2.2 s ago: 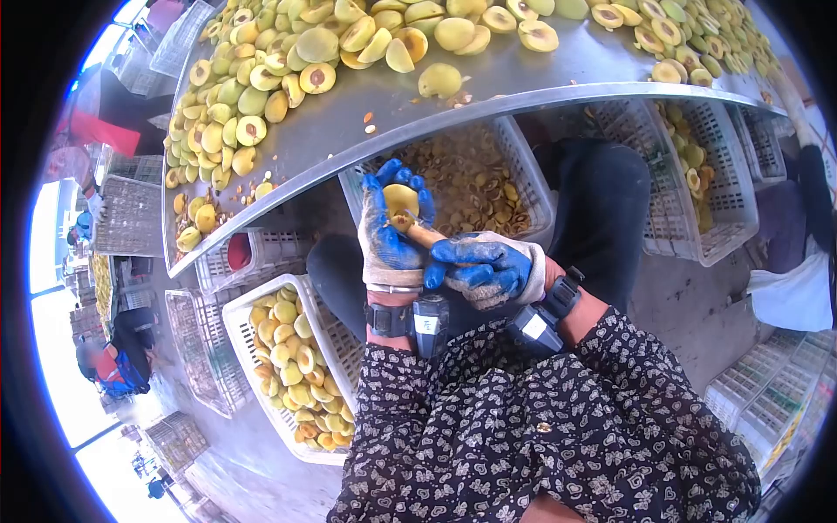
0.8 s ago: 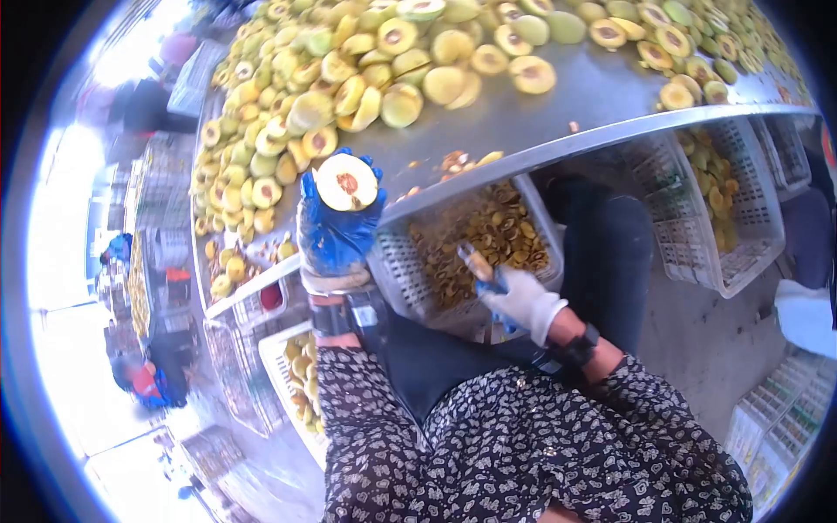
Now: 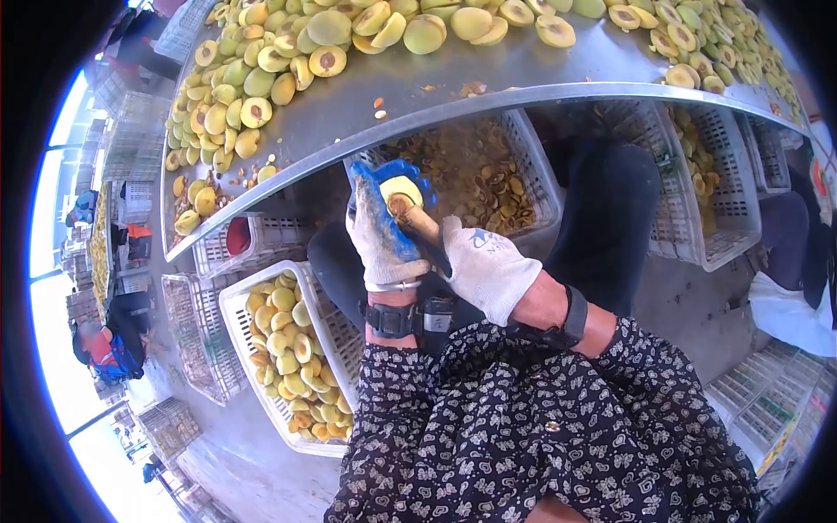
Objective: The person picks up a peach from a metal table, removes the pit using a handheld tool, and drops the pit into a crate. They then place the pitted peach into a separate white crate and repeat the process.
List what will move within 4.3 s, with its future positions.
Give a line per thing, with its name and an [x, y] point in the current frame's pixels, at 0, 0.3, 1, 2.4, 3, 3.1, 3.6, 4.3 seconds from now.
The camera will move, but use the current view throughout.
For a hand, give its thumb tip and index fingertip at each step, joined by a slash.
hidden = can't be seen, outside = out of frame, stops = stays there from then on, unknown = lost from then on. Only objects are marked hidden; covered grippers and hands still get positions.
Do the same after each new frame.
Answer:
wooden-handled pitting tool: [421, 224] [432, 227] [435, 242] [467, 221] [473, 222] [478, 222] stops
yellow peach half: [400, 197] [418, 203] [419, 221] hidden hidden hidden hidden hidden
yellow peach half: [327, 60] [327, 60] [327, 60] [327, 60] [314, 113] [293, 114] stops
left hand: [357, 173]/[392, 166] [390, 171]/[414, 176] [398, 183]/[424, 189] [296, 77]/[281, 70] [392, 67]/[378, 51] [386, 68]/[372, 52] [199, 200]/[182, 193] [246, 128]/[229, 126]
right hand: [442, 258]/[454, 244] [451, 267]/[458, 258] [448, 263]/[448, 274] [474, 245]/[481, 246] [476, 242]/[484, 240] [479, 243]/[486, 244] [480, 242]/[491, 239] [474, 237]/[485, 239]

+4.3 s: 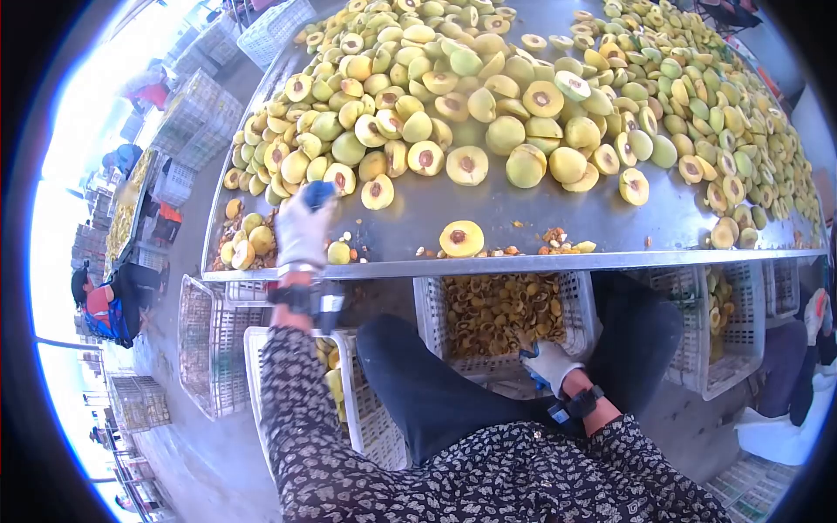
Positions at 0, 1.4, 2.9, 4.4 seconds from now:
wooden-handled pitting tool: [526, 344] [504, 365] [522, 362] [522, 333]
yellow peach half: [378, 192] [476, 340] hidden hidden
yellow peach half: [460, 239] [460, 239] [460, 239] [482, 335]
left hand: [332, 199]/[313, 187] [447, 330]/[481, 306] [302, 371]/[298, 369] [452, 341]/[477, 324]
right hand: [518, 359]/[525, 360] [510, 400]/[522, 382] [520, 376]/[532, 370] [512, 353]/[507, 363]

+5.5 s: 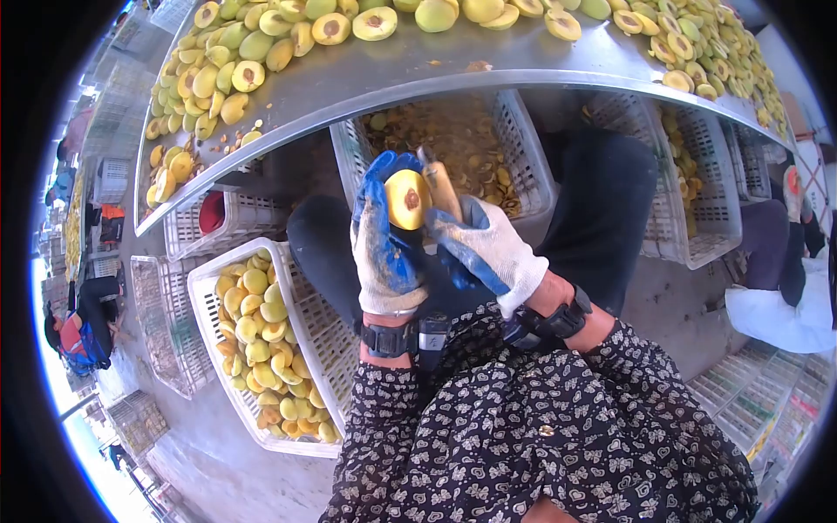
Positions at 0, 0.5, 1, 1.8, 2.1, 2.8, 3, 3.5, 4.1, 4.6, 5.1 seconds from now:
wooden-handled pitting tool: [441, 190] [447, 211] [432, 227] [427, 233] [422, 227] [431, 233] [443, 240] [427, 234] [446, 198] [445, 202] [438, 199]
yellow peach half: [407, 199] [401, 210] [414, 203] [412, 214] [403, 212] [418, 211] [429, 218] [414, 215] [215, 190] [172, 185] [155, 195]
left hand: [399, 192]/[399, 161] [383, 186]/[398, 165] [387, 177]/[406, 172] [391, 190]/[406, 190] [376, 191]/[397, 184] [394, 188]/[411, 187] [416, 192]/[428, 196] [395, 193]/[408, 195] [190, 181]/[190, 173] [149, 168]/[139, 172] [263, 71]/[246, 71]
right hand: [430, 229]/[439, 233] [452, 242]/[466, 225] [441, 260]/[460, 246] [449, 268]/[451, 260] [446, 261]/[448, 251] [445, 268]/[449, 267] [444, 273]/[451, 281] [442, 270]/[446, 270] [447, 226]/[460, 216] [448, 230]/[463, 225] [441, 222]/[457, 224]

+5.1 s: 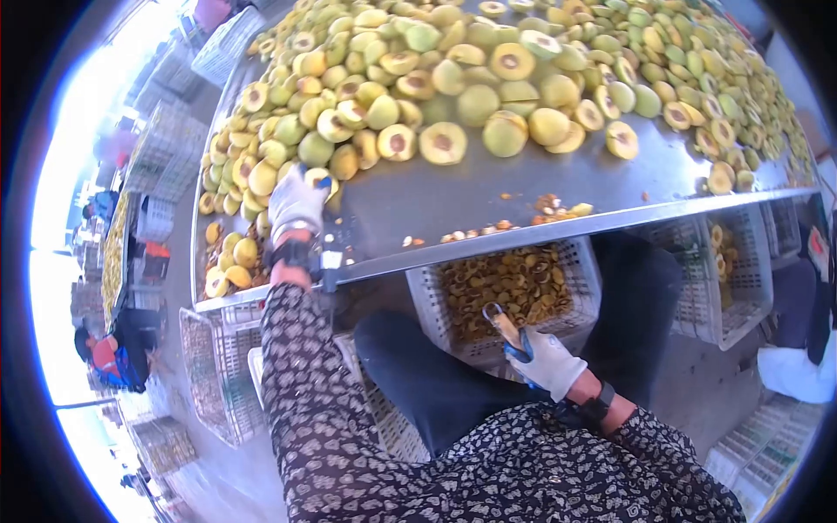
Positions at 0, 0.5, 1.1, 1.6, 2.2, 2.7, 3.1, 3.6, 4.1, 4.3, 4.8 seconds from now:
wooden-handled pitting tool: [506, 328] [555, 303] [541, 325] [510, 338] [500, 343] [505, 346] [514, 363] [512, 371] [495, 372] [492, 361] [530, 319]
yellow peach half: [320, 183] [401, 227] [492, 301] [480, 319] [480, 321] [486, 324] [498, 334] [502, 337] [492, 336] [463, 318] hidden
left hand: [330, 182]/[310, 177] [403, 225]/[426, 203] [465, 307]/[490, 278] [445, 311]/[489, 288] [449, 307]/[490, 296] [457, 307]/[495, 302] [488, 305]/[505, 312] [499, 314]/[502, 314] [479, 309]/[490, 311] [432, 299]/[452, 293] [279, 371]/[269, 365]
right hand: [509, 352]/[522, 350] [543, 334]/[546, 329] [550, 358]/[559, 337] [530, 370]/[534, 354] [509, 374]/[523, 361] [522, 376]/[528, 364] [512, 391]/[520, 393] [515, 396]/[513, 398] [518, 379]/[504, 405] [515, 374]/[502, 397] [542, 340]/[546, 328]

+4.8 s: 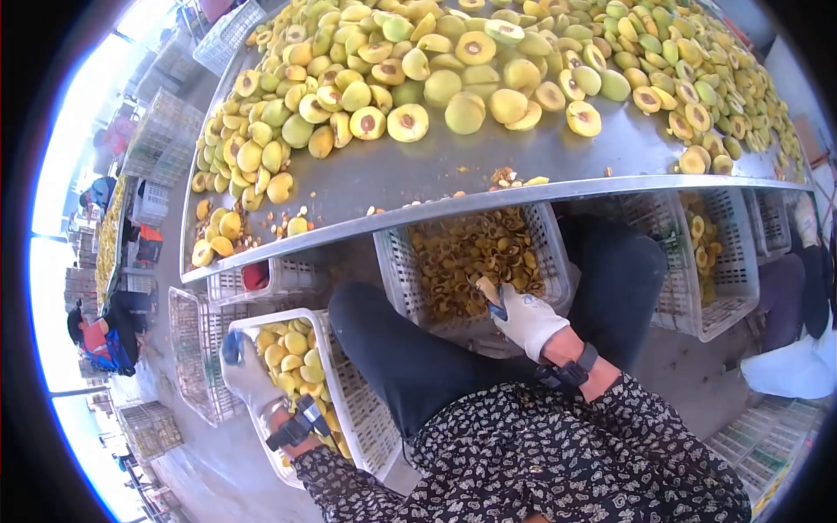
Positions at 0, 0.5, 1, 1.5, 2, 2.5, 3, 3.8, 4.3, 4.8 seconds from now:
wooden-handled pitting tool: [489, 290] [497, 295] [539, 212] [447, 295] [446, 321] [455, 345] [449, 343] [487, 300] [485, 289] [493, 287]
yellow peach half: [408, 123] [419, 125] [433, 214] [408, 292] [427, 302] [444, 316] [443, 319] hidden hidden hidden
yellow peach half: [368, 123] [368, 123] [368, 123] [368, 123] [368, 123] [368, 123] [368, 123] [368, 123] [371, 122] [404, 157]
left hand: [249, 330]/[240, 325] [423, 128]/[413, 99] [438, 208]/[431, 181] [368, 284]/[403, 260] [394, 283]/[421, 273] [442, 289]/[456, 295] [449, 290]/[460, 299] [251, 337]/[245, 334] [368, 125]/[355, 103] [406, 158]/[389, 138]
right hand: [500, 311]/[507, 302] [502, 312]/[505, 306] [521, 251]/[518, 247] [441, 330]/[452, 325] [459, 351]/[474, 341] [464, 368]/[467, 374] [464, 362]/[456, 376] [495, 316]/[498, 302] [486, 310]/[495, 308] [490, 309]/[499, 309]

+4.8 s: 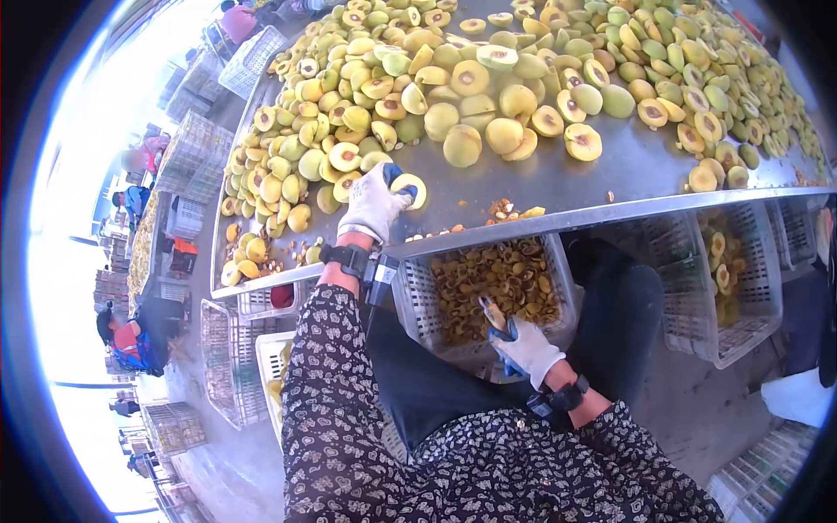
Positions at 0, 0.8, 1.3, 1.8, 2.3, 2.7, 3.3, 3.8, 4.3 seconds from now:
wooden-handled pitting tool: [494, 315] [449, 332] [447, 338] [450, 354] [452, 359] [452, 354] [442, 337] [496, 312] [487, 321]
yellow peach half: [408, 191] [423, 313] [434, 319] [444, 330] [454, 332] [456, 331] [446, 304] [291, 352] hidden
left hand: [407, 193]/[392, 174] [375, 300]/[411, 278] [397, 294]/[427, 292] [414, 300]/[440, 300] [456, 303]/[462, 309] [447, 305]/[454, 305] [424, 278]/[434, 277] [277, 339]/[276, 331] [340, 201]/[328, 174]
right hand: [490, 337]/[500, 337] [460, 364]/[473, 344] [465, 368]/[470, 354] [446, 377]/[457, 383] [462, 375]/[465, 381] [468, 363]/[456, 382] [457, 348]/[446, 367] [495, 333]/[507, 320] [488, 339]/[498, 337]

